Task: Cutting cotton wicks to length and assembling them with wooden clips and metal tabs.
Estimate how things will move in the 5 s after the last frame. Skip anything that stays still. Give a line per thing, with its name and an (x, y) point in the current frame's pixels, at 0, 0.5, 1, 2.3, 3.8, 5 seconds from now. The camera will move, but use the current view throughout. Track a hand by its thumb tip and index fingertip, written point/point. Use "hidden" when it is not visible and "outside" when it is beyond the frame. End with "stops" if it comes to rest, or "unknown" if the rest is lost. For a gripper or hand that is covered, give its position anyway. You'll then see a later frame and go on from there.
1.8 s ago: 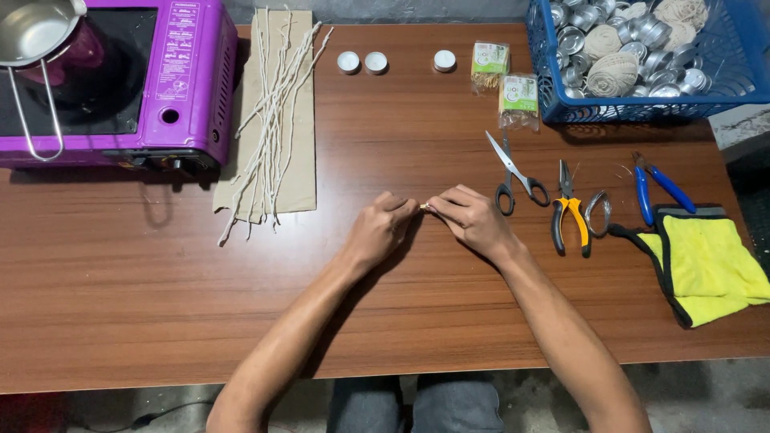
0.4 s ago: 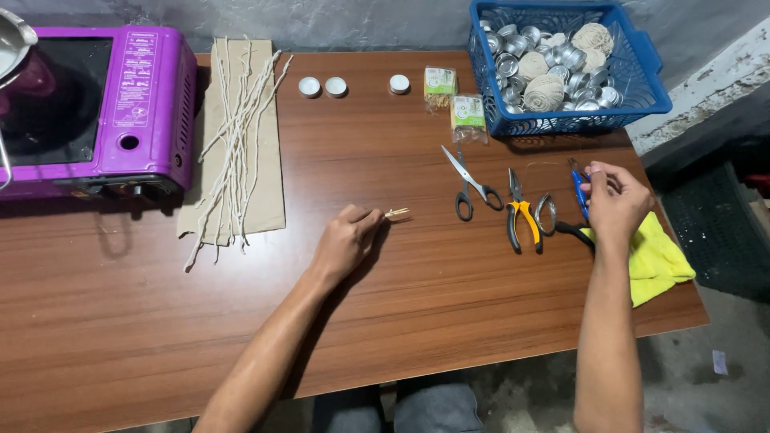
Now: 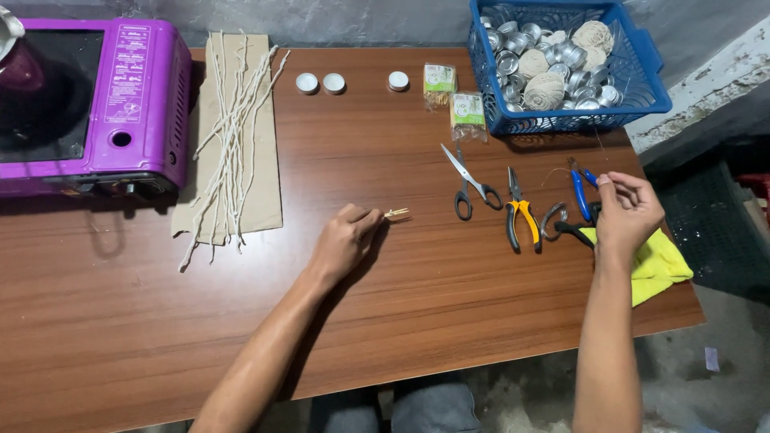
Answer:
right hand: (601, 177)/(608, 173) (586, 190)/(611, 177) (546, 204)/(540, 188) (661, 188)/(653, 191) (437, 207)/(426, 198) (405, 235)/(398, 217)

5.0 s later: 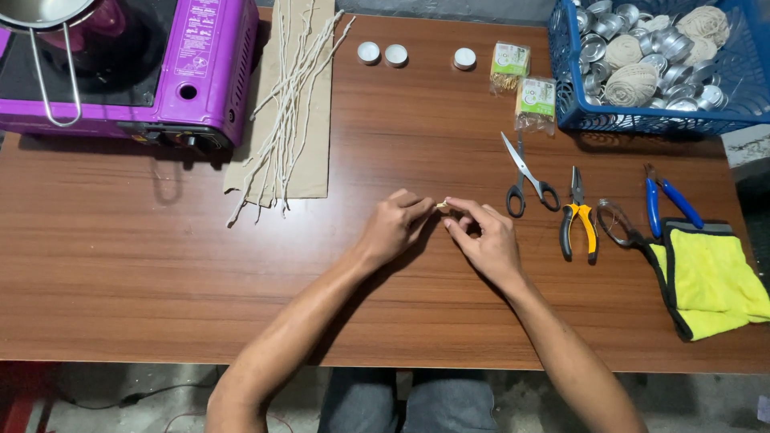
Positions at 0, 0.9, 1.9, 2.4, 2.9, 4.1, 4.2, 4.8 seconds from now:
left hand: (431, 215)/(435, 211) (432, 217)/(436, 215) (435, 218)/(437, 218) (437, 221)/(442, 218) (439, 221)/(445, 217) (441, 220)/(449, 217) (442, 222)/(451, 218) (435, 218)/(444, 214)

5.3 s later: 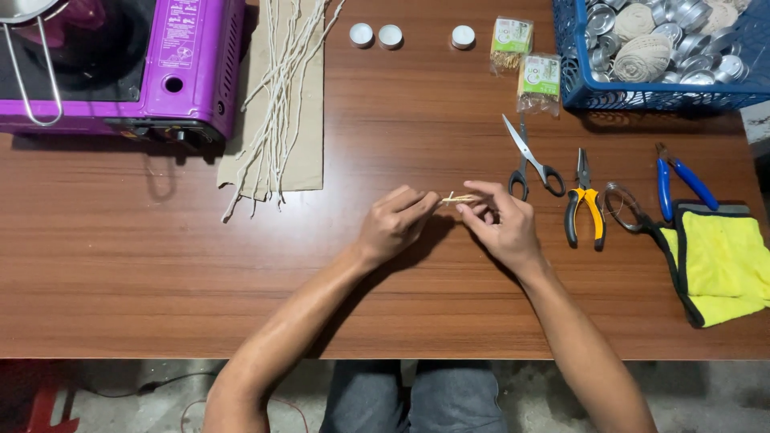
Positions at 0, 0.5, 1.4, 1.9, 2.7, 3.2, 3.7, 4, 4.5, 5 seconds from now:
wooden toothpick clip with wick: (455, 200) (451, 195) (462, 215) (461, 212) (458, 212) stops
left hand: (432, 204)/(440, 203) (428, 202)/(435, 199) (433, 220)/(443, 216) (433, 221)/(442, 214) (437, 217)/(441, 215) (436, 215)/(438, 211) (435, 214)/(438, 208) (432, 218)/(438, 211) stops
right hand: (462, 207)/(464, 188) (458, 214)/(463, 210) (463, 224)/(456, 211) (462, 215)/(458, 205) (460, 214)/(462, 203) (459, 216)/(458, 209) (477, 217)/(461, 209) (473, 222)/(458, 209) (468, 215)/(460, 210) (464, 216)/(456, 212)

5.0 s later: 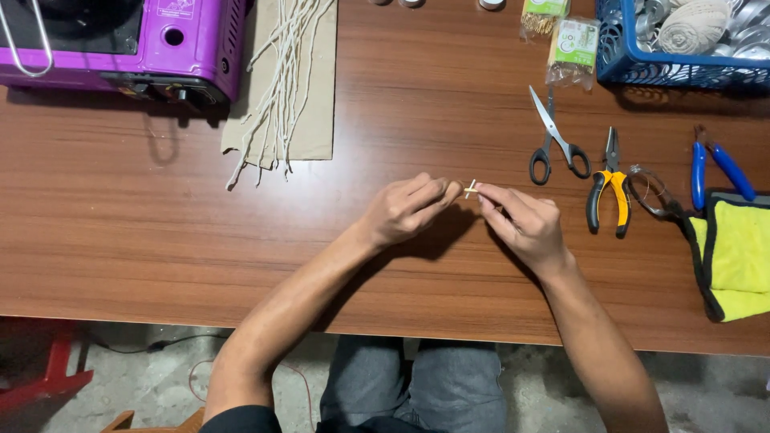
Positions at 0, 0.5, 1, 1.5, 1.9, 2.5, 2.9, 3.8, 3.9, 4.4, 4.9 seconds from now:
left hand: (448, 201)/(457, 189) (448, 197)/(455, 187) (446, 190)/(452, 184) (448, 194)/(456, 193) (455, 198)/(458, 199) (451, 190)/(459, 185) (450, 186)/(455, 183) (458, 195)/(466, 190) stops

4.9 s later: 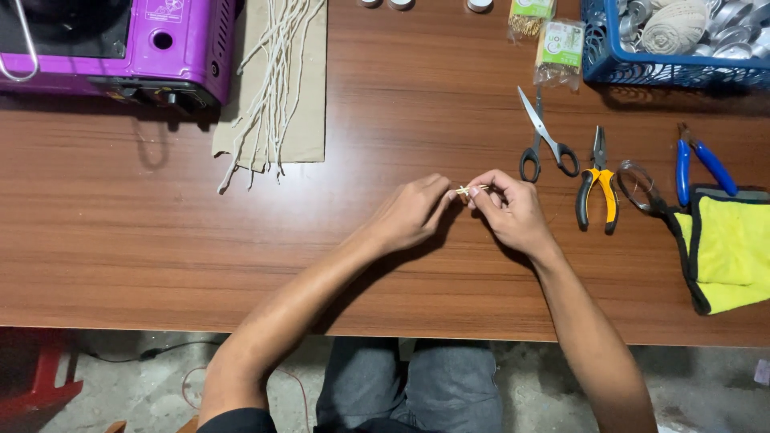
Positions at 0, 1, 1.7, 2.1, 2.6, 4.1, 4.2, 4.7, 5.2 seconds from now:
wooden toothpick clip with wick: (464, 191) (459, 179) (464, 193) (464, 201) (471, 207) (468, 207) (471, 212) (458, 187) (468, 201)
left hand: (452, 193)/(448, 200) (443, 176)/(440, 199) (448, 187)/(442, 210) (452, 199)/(447, 215) (459, 207)/(450, 224) (452, 205)/(445, 222) (455, 208)/(448, 223) (443, 187)/(445, 206) (453, 199)/(445, 221)
right hand: (472, 192)/(465, 190) (461, 191)/(454, 198) (465, 188)/(457, 195) (476, 190)/(471, 196) (485, 193)/(484, 193) (475, 189)/(469, 188) (478, 188)/(473, 189) (471, 202)/(462, 200) (473, 196)/(465, 194)

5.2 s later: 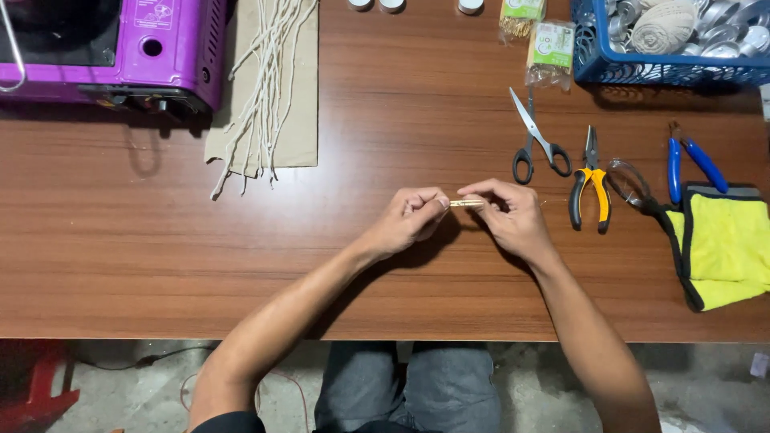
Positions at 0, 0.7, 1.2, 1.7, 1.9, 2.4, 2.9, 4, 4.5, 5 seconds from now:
wooden toothpick clip with wick: (463, 203) (454, 196) (450, 179) (439, 164) (437, 160) (441, 162) stops
blue-handled wire cutters: (686, 158) (686, 158) (686, 158) (686, 158) (686, 158) (689, 152) (689, 147) (491, 192) (489, 195) (649, 149)
left hand: (449, 201)/(440, 224) (440, 196)/(441, 212) (434, 183)/(436, 201) (423, 171)/(425, 188) (419, 166)/(424, 186) (424, 169)/(427, 188) (427, 172)/(420, 195) (428, 173)/(431, 188) (426, 172)/(429, 188) (424, 170)/(423, 188)
right hand: (468, 198)/(460, 197) (464, 210)/(456, 207) (477, 196)/(468, 185) (497, 181)/(497, 181) (499, 178)/(504, 185) (685, 173)/(696, 182) (689, 165)/(697, 165) (476, 200)/(502, 211) (476, 201)/(498, 214) (639, 143)/(656, 174)

